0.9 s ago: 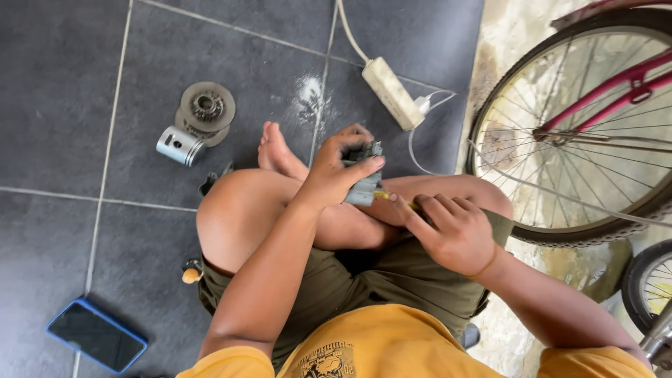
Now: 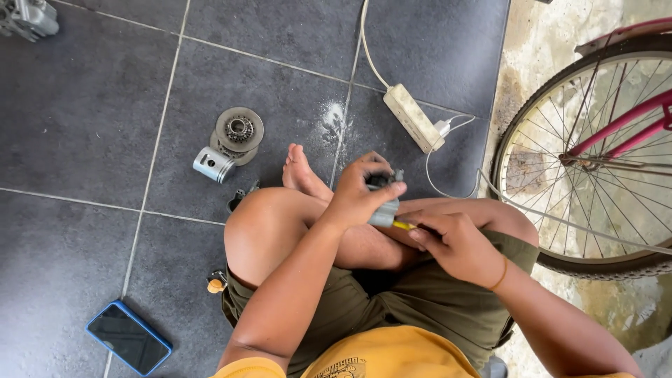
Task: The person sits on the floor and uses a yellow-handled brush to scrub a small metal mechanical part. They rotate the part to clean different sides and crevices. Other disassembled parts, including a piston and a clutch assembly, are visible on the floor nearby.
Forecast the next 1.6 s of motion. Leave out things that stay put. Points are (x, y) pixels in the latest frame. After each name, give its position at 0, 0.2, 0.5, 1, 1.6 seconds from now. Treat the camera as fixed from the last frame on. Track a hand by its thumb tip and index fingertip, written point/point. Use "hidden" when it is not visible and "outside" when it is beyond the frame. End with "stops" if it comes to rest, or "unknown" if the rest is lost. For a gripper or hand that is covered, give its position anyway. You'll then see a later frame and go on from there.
small gray metal carburetor part: (384, 201) (393, 215) (386, 199) (394, 210) (399, 191)
left hand: (405, 186)/(392, 185) (417, 210)/(407, 204) (407, 184)/(398, 177) (401, 185)/(411, 180) (409, 204)/(410, 171)
right hand: (409, 232)/(400, 224) (413, 240)/(402, 241) (405, 237)/(400, 229) (413, 237)/(400, 232) (423, 233)/(420, 214)

